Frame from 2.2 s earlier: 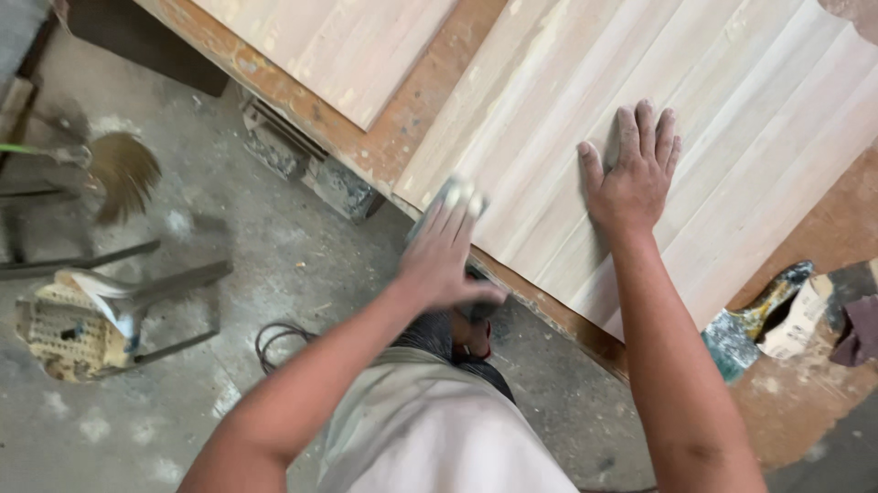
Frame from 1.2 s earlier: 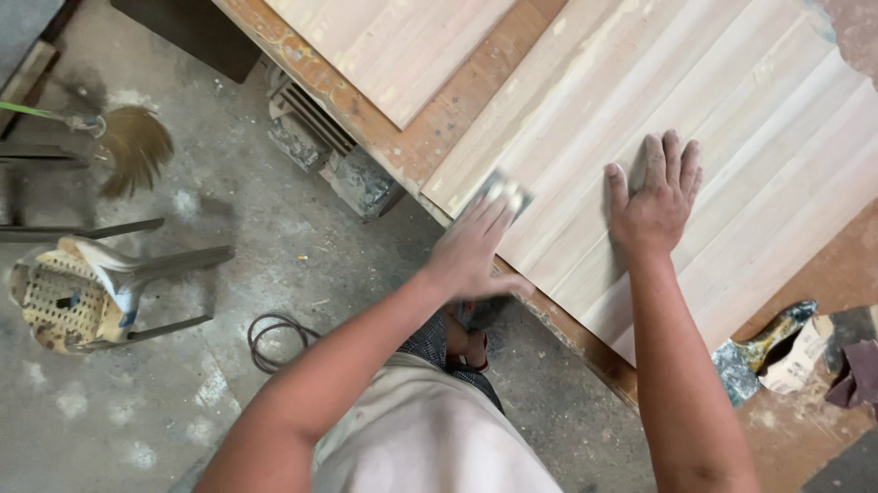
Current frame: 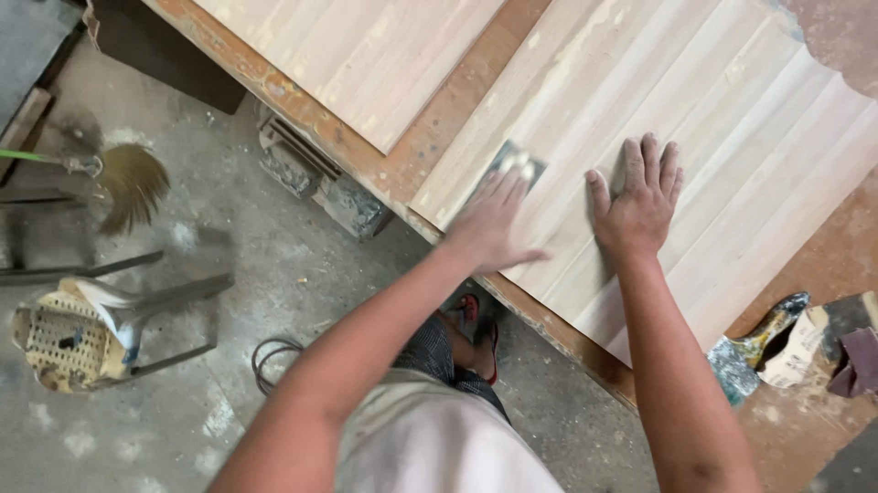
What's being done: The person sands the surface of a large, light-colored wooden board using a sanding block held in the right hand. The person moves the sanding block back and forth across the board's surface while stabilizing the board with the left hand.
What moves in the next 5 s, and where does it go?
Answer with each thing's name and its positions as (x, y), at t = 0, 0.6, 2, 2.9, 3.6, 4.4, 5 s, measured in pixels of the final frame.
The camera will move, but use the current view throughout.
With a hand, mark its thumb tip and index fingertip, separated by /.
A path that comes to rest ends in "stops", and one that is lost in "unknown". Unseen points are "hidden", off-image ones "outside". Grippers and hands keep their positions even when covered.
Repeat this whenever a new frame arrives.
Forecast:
gray sandpaper sanding block: (506, 177) (485, 209) (511, 156) (469, 220) (457, 236) (455, 243) (462, 243)
left hand: (555, 267)/(529, 180) (534, 286)/(506, 207) (539, 244)/(535, 151) (506, 305)/(488, 208) (451, 273)/(462, 231) (453, 276)/(459, 229) (453, 286)/(479, 232)

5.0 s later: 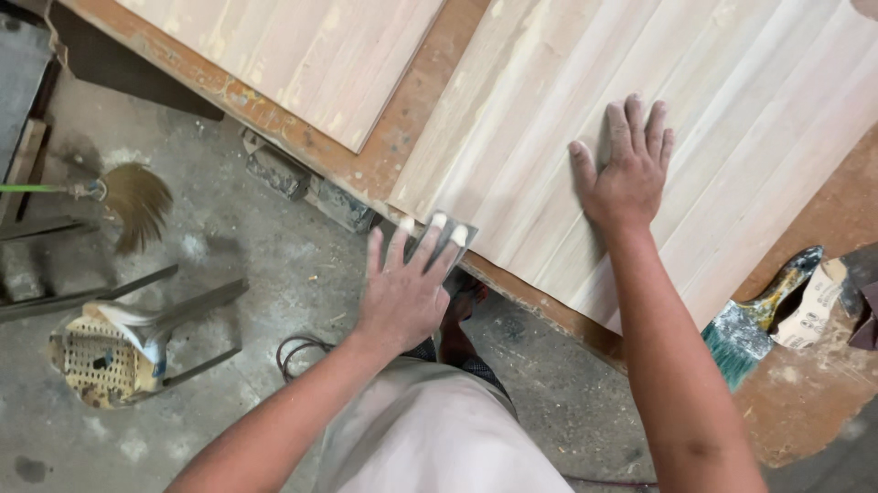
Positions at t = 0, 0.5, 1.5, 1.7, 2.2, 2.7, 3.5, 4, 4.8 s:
gray sandpaper sanding block: (444, 244) (517, 110) (549, 49) (480, 167) (521, 95) (559, 38) (565, 27) (552, 44) (510, 188)
left hand: (442, 288)/(459, 231) (572, 188)/(539, 103) (598, 140)/(564, 54) (521, 250)/(490, 172) (572, 181)/(540, 98) (605, 138)/(570, 47) (610, 122)/(577, 22) (614, 141)/(571, 45) (448, 161)/(442, 105)
right hand: (574, 143)/(613, 104) (573, 145)/(614, 105) (598, 147)/(614, 109) (597, 144)/(614, 104) (596, 144)/(613, 107) (596, 142)/(612, 107) (595, 144)/(612, 104) (592, 145)/(606, 101) (494, 201)/(485, 151)

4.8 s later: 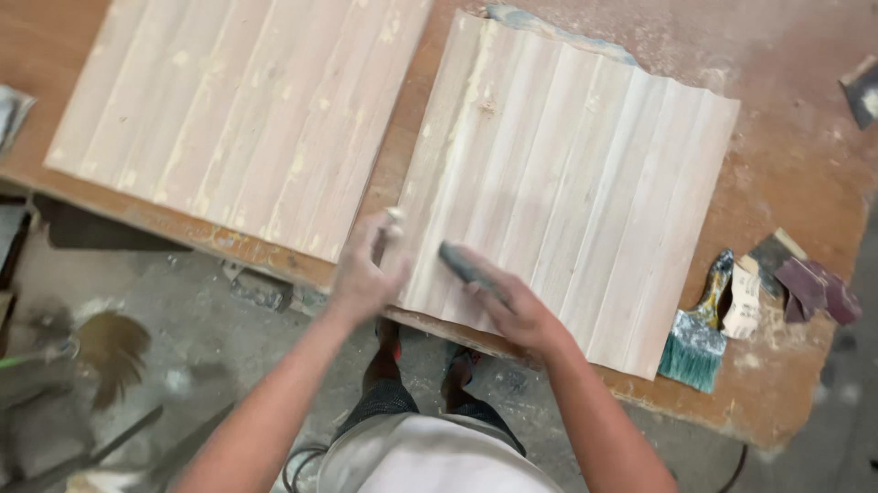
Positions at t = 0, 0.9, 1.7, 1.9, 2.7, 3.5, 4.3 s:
gray sandpaper sanding block: (471, 271) (477, 227) (451, 203) (490, 56) (494, 44) (490, 39) (499, 38)
left hand: (417, 260)/(401, 218) (430, 131)/(414, 102) (449, 108)/(444, 85) (448, 113)/(446, 92) (449, 114)/(447, 92) (449, 113)/(445, 90) (448, 107)/(440, 81)
right hand: (461, 286)/(444, 247) (462, 241)/(480, 201) (401, 207)/(454, 187) (437, 53)/(487, 42) (437, 46)/(491, 27) (437, 40)/(490, 16) (449, 38)/(500, 19)

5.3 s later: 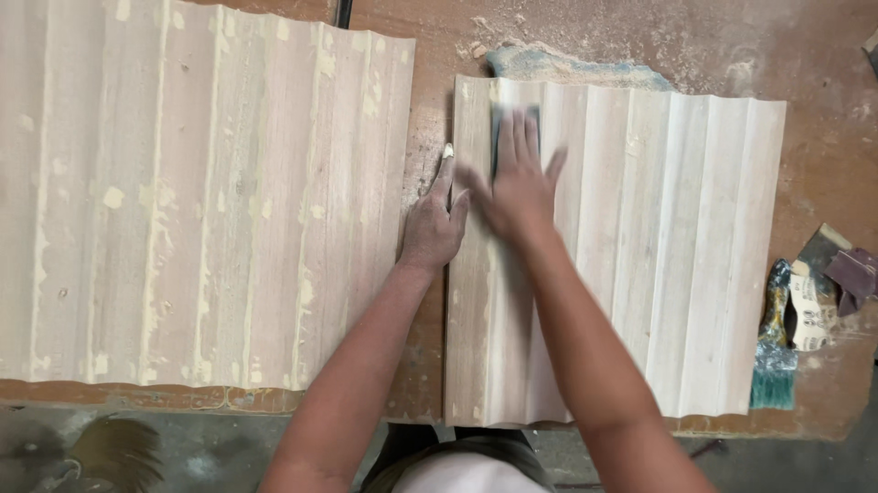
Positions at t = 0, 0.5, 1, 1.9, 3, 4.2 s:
gray sandpaper sanding block: (516, 142) (518, 114) (509, 178) (516, 97) (511, 219) (516, 153)
right hand: (449, 159)/(500, 116) (458, 135)/(512, 89) (458, 199)/(505, 146) (456, 114)/(506, 68) (452, 251)/(504, 200) (455, 180)/(505, 133)

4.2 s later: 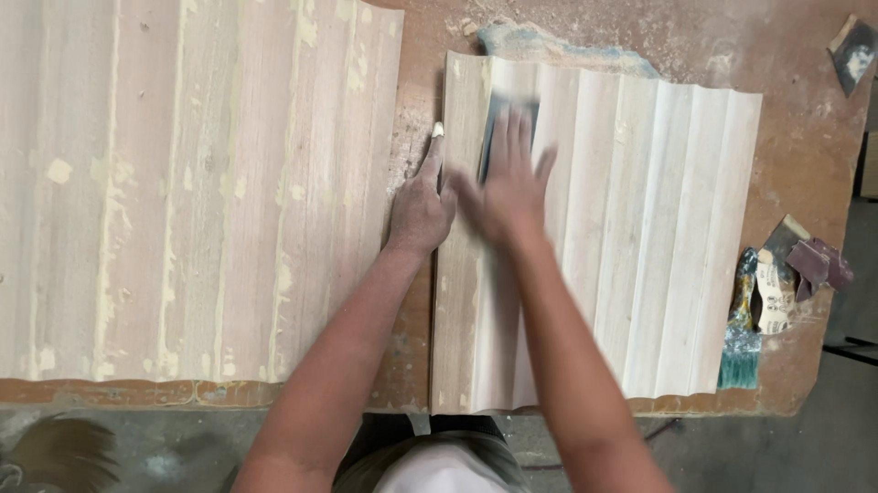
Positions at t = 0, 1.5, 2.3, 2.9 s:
gray sandpaper sanding block: (510, 137) (494, 303) (506, 282) (512, 222)
right hand: (447, 164)/(498, 117) (441, 348)/(489, 281) (441, 325)/(493, 255) (439, 254)/(501, 194)

